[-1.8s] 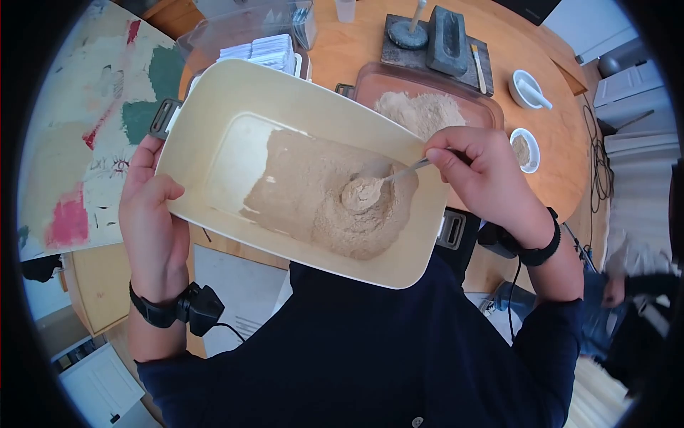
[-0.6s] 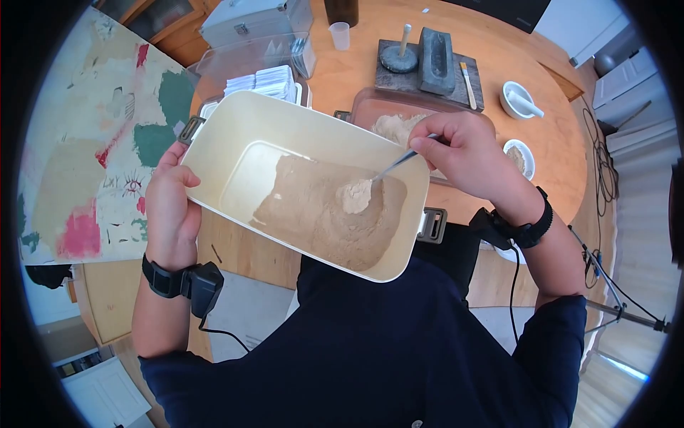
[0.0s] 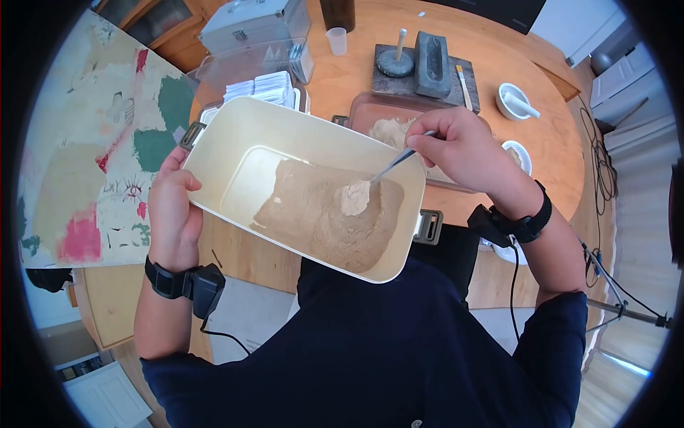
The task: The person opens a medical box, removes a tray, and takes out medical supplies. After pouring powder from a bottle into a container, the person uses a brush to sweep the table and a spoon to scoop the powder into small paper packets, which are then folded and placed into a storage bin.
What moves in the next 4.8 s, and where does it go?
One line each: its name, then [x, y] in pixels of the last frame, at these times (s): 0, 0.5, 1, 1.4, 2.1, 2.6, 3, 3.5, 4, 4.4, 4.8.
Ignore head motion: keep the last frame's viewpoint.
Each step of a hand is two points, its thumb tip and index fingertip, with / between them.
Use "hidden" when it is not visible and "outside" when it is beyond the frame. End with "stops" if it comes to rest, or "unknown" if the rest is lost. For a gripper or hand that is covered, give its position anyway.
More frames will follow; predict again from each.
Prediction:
cream plastic bin labeled HOUSE: [305, 190] [303, 189] [299, 193] [298, 195] [306, 190] [299, 191] [301, 196] [321, 150] [581, 112] [579, 122] [571, 125]
metal spoon: [385, 171] [399, 131] [455, 84] [457, 118] [432, 120] [364, 220] [375, 203] [424, 168] [631, 151] [605, 148] hidden
left hand: [194, 182]/[200, 138] [193, 178]/[196, 137] [190, 177]/[195, 138] [191, 180]/[192, 141] [195, 181]/[200, 137] [195, 186]/[196, 143] [190, 196]/[184, 160] [181, 196]/[180, 134] [512, 18]/[481, 9] [325, 98]/[320, 76] [286, 146]/[288, 125]
right hand: [412, 141]/[411, 147] [437, 94]/[434, 104] [497, 71]/[493, 79] [486, 121]/[484, 119] [493, 137]/[489, 130] [387, 198]/[383, 184] [419, 223]/[429, 191] [464, 213]/[472, 159] [636, 180]/[629, 164] [606, 158]/[602, 153] [603, 150]/[600, 154]

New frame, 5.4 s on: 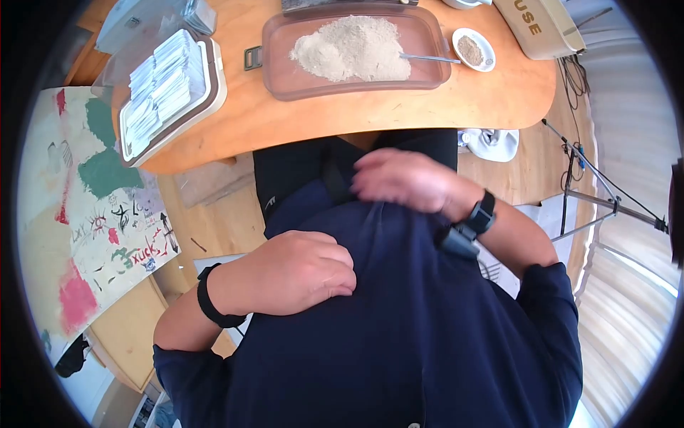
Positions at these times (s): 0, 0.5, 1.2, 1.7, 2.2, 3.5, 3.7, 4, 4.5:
left hand: [346, 294]/[342, 290] [301, 170]/[303, 160] [248, 93]/[244, 88] [249, 102]/[247, 97] [248, 17]/[250, 9] outside outside outside outside
right hand: [388, 161]/[369, 151] [388, 173]/[373, 152] [490, 62]/[509, 49] [473, 74]/[491, 35] [473, 66]/[487, 32] [468, 56]/[489, 34] [470, 55]/[494, 27] [453, 59]/[465, 54] [448, 60]/[452, 64]

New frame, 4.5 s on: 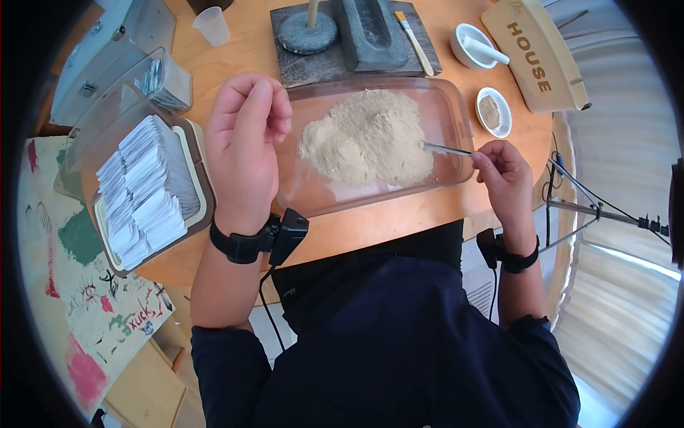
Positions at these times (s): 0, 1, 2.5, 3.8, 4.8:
thin metal spatula: [448, 150] [367, 111] [316, 171] [387, 134] [439, 107]
left hand: [257, 89]/[272, 85] [250, 84]/[265, 81] [200, 85]/[235, 80] [197, 85]/[231, 84] [200, 83]/[236, 82]
right hand: [475, 153]/[478, 156] [396, 125]/[386, 112] [352, 171]/[335, 162] [428, 123]/[414, 124] [473, 122]/[470, 106]

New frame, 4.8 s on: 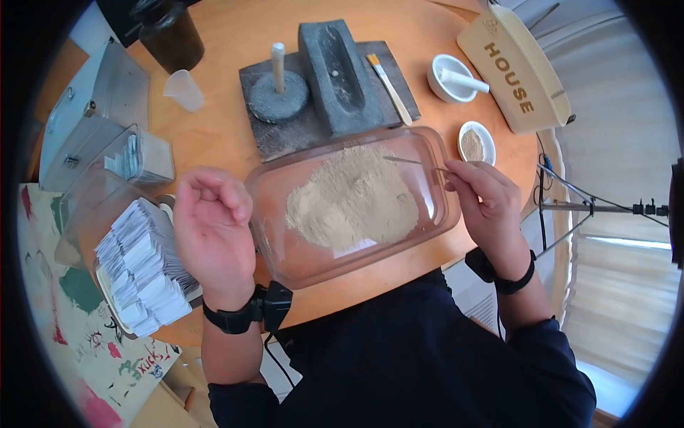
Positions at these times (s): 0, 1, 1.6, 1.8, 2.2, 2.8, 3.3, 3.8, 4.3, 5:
thin metal spatula: [419, 164] [386, 187] [386, 210] [397, 202] [399, 212] [385, 208] [389, 208] [382, 219] [359, 251] [342, 261]
right hand: [454, 176]/[450, 162] [417, 210]/[413, 199] [416, 232]/[409, 224] [429, 223]/[426, 214] [433, 228]/[429, 221] [417, 220]/[412, 214] [423, 217]/[418, 213] [423, 227]/[417, 223] [401, 255]/[390, 251] [382, 255]/[372, 255]

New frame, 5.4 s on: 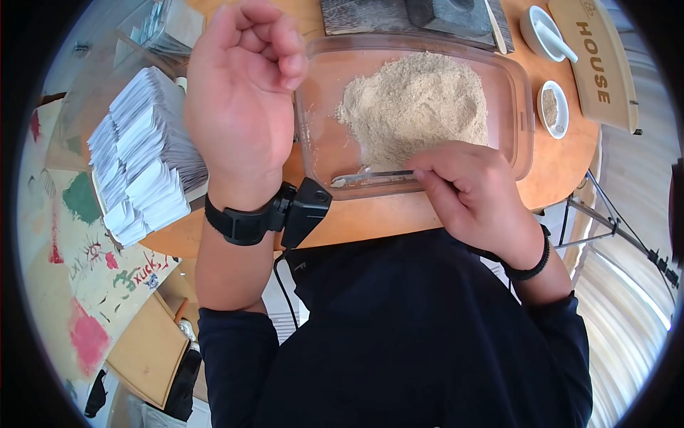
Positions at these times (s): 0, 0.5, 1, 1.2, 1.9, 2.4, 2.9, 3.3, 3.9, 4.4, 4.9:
thin metal spatula: [376, 174] [390, 171] [517, 8] outside [443, 126] [426, 159] [428, 115] [421, 117] [405, 120] [367, 142] [367, 177]
left hand: [207, 25]/[266, 14] [207, 26]/[262, 15] [216, 21]/[262, 23] [214, 22]/[262, 23] [225, 23]/[272, 19] [224, 23]/[272, 20] [221, 23]/[271, 19] [217, 22]/[268, 18] [211, 22]/[266, 17] [208, 23]/[261, 17] [204, 24]/[259, 16]
right hand: [428, 172]/[419, 170] [443, 159]/[432, 161] [559, 37]/[548, 36] [549, 23]/[545, 16] [483, 144]/[476, 135] [468, 180]/[461, 167] [471, 146]/[465, 133] [465, 144]/[459, 134] [454, 144]/[445, 133] [422, 169]/[410, 157] [423, 187]/[411, 177]

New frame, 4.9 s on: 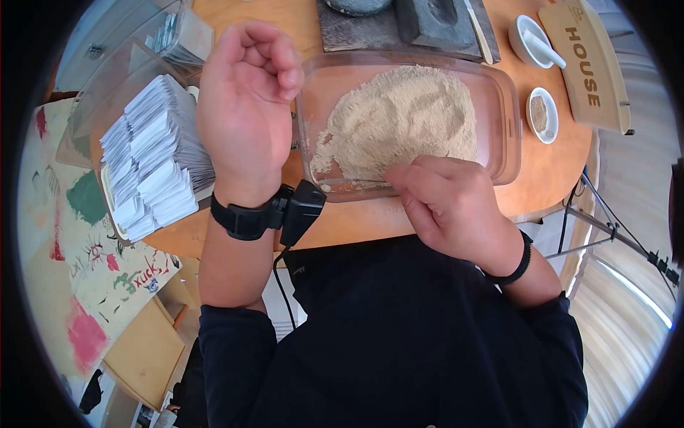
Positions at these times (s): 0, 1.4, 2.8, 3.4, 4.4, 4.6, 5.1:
thin metal spatula: [361, 180] [486, 5] [454, 97] [407, 160] [420, 121] [449, 112] [430, 113]
left hand: [220, 39]/[267, 35] [228, 38]/[266, 42] [232, 39]/[273, 40] [228, 37]/[270, 36] [238, 36]/[277, 36] stops
right hand: [413, 189]/[400, 179] [527, 30]/[519, 27] [486, 119]/[482, 113] [447, 168]/[439, 160] [466, 140]/[460, 130] [483, 139]/[478, 129] [473, 139]/[468, 129]

